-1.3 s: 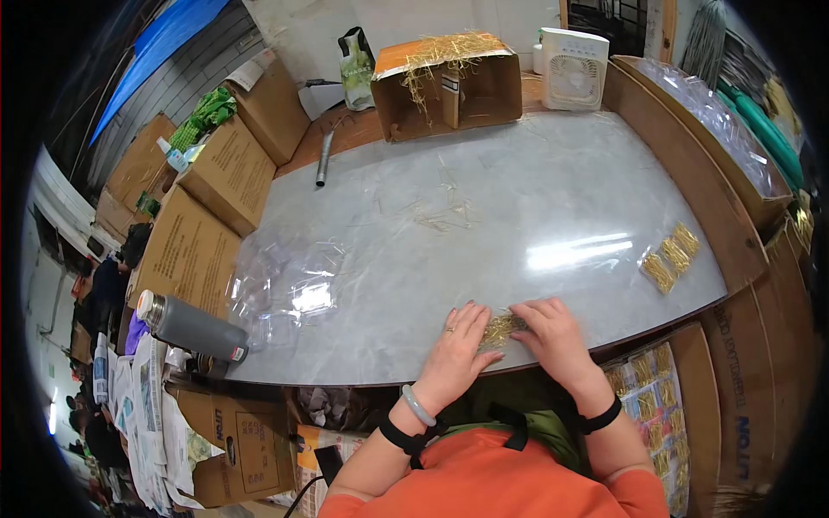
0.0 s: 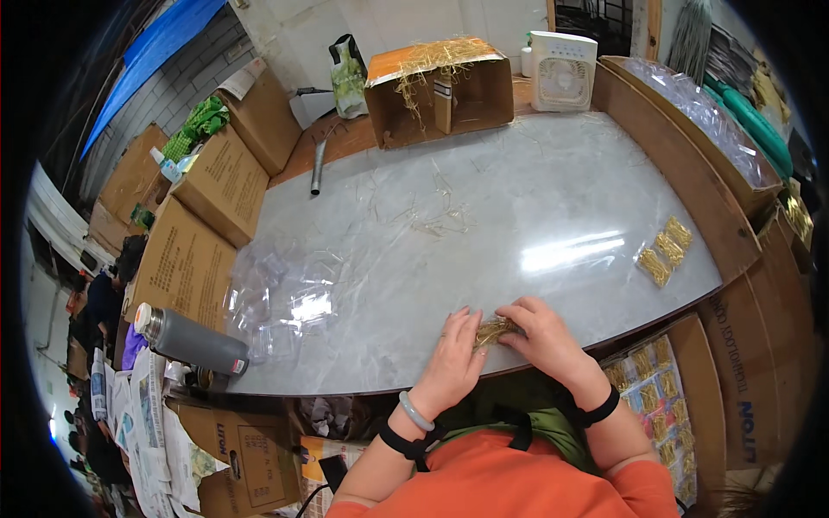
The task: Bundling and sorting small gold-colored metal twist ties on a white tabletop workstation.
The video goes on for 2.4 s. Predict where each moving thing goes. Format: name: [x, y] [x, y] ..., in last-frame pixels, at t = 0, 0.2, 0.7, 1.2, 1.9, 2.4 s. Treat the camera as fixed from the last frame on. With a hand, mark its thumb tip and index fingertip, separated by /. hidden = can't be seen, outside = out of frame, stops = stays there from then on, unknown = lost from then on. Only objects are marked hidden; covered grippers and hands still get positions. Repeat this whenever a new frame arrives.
left hand: [481, 350]/[478, 312] [484, 351]/[480, 310] [484, 347]/[478, 309] [481, 349]/[471, 302] [483, 348]/[462, 345] [264, 342]/[239, 347]
right hand: [502, 342]/[500, 313] [500, 338]/[490, 315] [490, 343]/[488, 305] [493, 350]/[481, 322] [500, 341]/[494, 320] [508, 324]/[501, 309]

